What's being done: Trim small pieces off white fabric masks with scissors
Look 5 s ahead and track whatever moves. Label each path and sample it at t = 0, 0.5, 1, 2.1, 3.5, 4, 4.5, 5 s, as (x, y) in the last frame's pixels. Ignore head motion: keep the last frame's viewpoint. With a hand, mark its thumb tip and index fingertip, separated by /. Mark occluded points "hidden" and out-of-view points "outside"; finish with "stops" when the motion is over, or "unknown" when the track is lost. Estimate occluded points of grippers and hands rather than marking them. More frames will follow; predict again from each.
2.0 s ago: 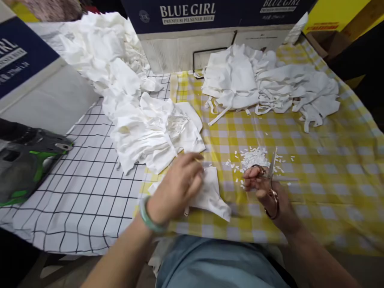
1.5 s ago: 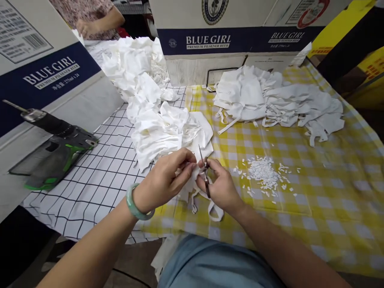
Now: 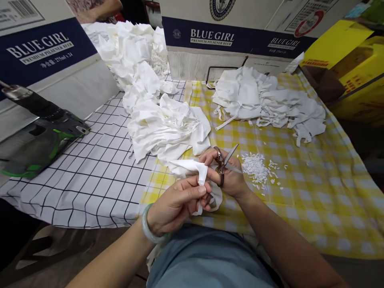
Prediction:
metal scissors: (223, 165) (218, 169) (218, 176) (224, 188) (239, 159) (265, 169) (238, 153) (215, 143)
white fabric mask: (195, 174) (195, 183) (200, 192) (205, 191) (185, 185) (235, 73) (234, 87) (234, 87)
left hand: (207, 187)/(210, 192) (195, 169)/(203, 179) (202, 165)/(210, 177) (219, 182)/(223, 193) (196, 191)/(194, 167) (241, 82)/(240, 57) (196, 145)/(199, 143) (188, 148)/(187, 152)
right hand: (200, 168)/(207, 167) (201, 173)/(205, 169) (201, 184)/(204, 181) (212, 204)/(232, 199) (236, 156)/(216, 156) (257, 172)/(250, 172) (226, 158)/(231, 155) (206, 150)/(211, 147)

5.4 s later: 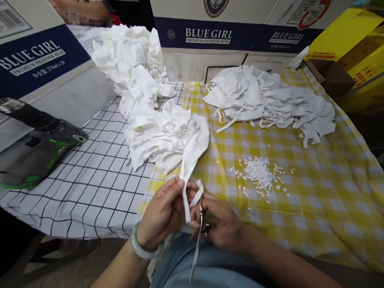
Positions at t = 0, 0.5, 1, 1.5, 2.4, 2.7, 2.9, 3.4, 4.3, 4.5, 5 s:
metal scissors: (201, 228) (197, 154) (177, 150) (218, 179) (223, 195) (223, 195) (224, 194) (227, 196) (262, 197) (246, 197) (242, 215)
white fabric mask: (194, 152) (186, 165) (186, 149) (200, 155) (206, 158) (207, 158) (207, 158) (209, 159) (207, 168) (201, 182) (200, 199)
left hand: (187, 179)/(191, 184) (173, 183)/(173, 181) (166, 188)/(179, 194) (198, 175)/(209, 187) (214, 185)/(217, 200) (215, 186)/(221, 197) (215, 186)/(223, 195) (221, 187)/(227, 197) (207, 182)/(216, 188) (186, 164)/(197, 160) (167, 138)/(172, 128)
right hand: (200, 221)/(200, 219) (189, 169)/(191, 161) (159, 172)/(172, 164) (201, 190)/(211, 180) (216, 210)/(235, 205) (217, 209)/(235, 205) (216, 209)/(235, 205) (220, 210)/(241, 210) (234, 203)/(246, 207) (219, 201)/(233, 199) (216, 218)/(224, 210)

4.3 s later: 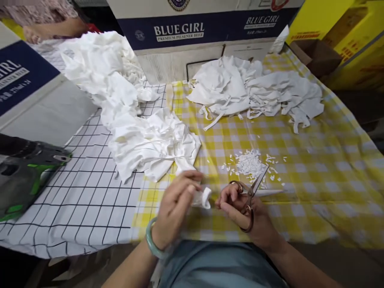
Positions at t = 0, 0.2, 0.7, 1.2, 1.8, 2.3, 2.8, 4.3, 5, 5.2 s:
metal scissors: (250, 194) (235, 196) (231, 216) (230, 179) (195, 166) (207, 181) (209, 192) (224, 198) stops
white fabric mask: (191, 172) (190, 186) (187, 206) (190, 200) (180, 211) (191, 207) (196, 204) (200, 203) (195, 216) (197, 215)
left hand: (193, 186)/(203, 191) (173, 169)/(185, 163) (151, 145)/(155, 133) (181, 182)/(184, 186) (175, 199)/(179, 216) (183, 175)/(192, 185) (188, 182)/(195, 193) (204, 189)/(213, 198) (137, 144)/(140, 147) (110, 133)/(111, 133)
right hand: (222, 205)/(235, 207) (209, 204)/(223, 199) (205, 223)/(212, 213) (208, 197)/(218, 188) (177, 183)/(183, 177) (193, 193)/(205, 191) (199, 207)/(218, 205) (209, 212)/(216, 183) (219, 215)/(217, 206) (220, 212)/(220, 202)

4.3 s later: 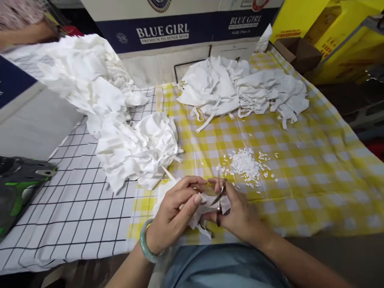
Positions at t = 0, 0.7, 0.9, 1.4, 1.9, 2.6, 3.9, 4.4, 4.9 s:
metal scissors: (219, 199) (220, 203) (219, 201) (155, 149) (173, 153) (176, 166) (160, 160) (165, 159) (166, 155)
white fabric mask: (195, 208) (192, 221) (193, 219) (189, 222) stops
left hand: (198, 193)/(207, 202) (126, 152)/(129, 155) (96, 142)/(97, 141) (147, 151)/(152, 148) (142, 153)/(143, 138) (141, 163)/(151, 159) (147, 172)/(151, 178) (150, 174)/(152, 181) (154, 168)/(155, 170)
right hand: (205, 215)/(211, 185) (216, 217)/(213, 208) (217, 213)/(217, 203) (153, 159)/(161, 157) (156, 156)/(171, 153) (161, 173)/(166, 160) (149, 172)/(158, 171) (157, 171)/(168, 168) (155, 165)/(168, 163)

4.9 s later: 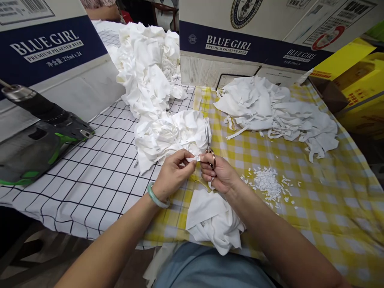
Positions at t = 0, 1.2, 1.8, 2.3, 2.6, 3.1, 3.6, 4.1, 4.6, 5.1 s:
metal scissors: (209, 152) (207, 154) (206, 153) (209, 157) (208, 157) (211, 157) (214, 163) (210, 155) (210, 153) (233, 150)
left hand: (195, 161)/(194, 163) (191, 165)/(192, 167) (194, 162)/(193, 165) (196, 166)/(194, 167) (196, 164)/(193, 167) (196, 171)/(198, 172) (198, 162)/(198, 170) (195, 162)/(197, 163) (197, 159)/(194, 161) (186, 156)/(186, 146)
right hand: (199, 159)/(207, 160) (197, 164)/(202, 162) (194, 164)/(200, 164) (198, 163)/(204, 166) (197, 165)/(200, 166) (201, 166)/(206, 168) (200, 169)/(201, 163) (198, 160)/(202, 164) (196, 161)/(201, 164) (215, 162)/(218, 165)

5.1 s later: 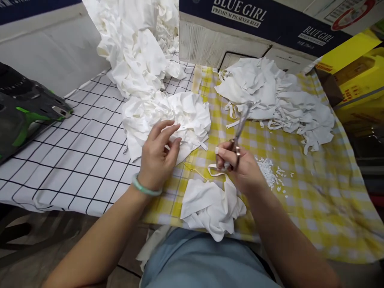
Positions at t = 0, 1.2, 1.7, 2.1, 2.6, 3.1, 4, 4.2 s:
metal scissors: (237, 140) (275, 160) (245, 175) (249, 156) (246, 164) (256, 162) (222, 178) (238, 180)
white fabric mask: hidden hidden hidden (201, 120) (214, 157) (215, 159) (209, 171) (212, 179)
left hand: (183, 144)/(184, 133) (288, 162)/(279, 148) (257, 179)/(262, 170) (208, 132)/(204, 130) (200, 171)/(196, 177) (206, 137)/(207, 139) (203, 213)/(199, 217) (214, 204)/(228, 215)
right hand: (216, 153)/(218, 155) (266, 165)/(262, 167) (240, 182)/(239, 182) (234, 159)/(238, 155) (232, 163)/(236, 161) (239, 162)/(248, 160) (211, 187)/(213, 181) (217, 179)/(227, 173)

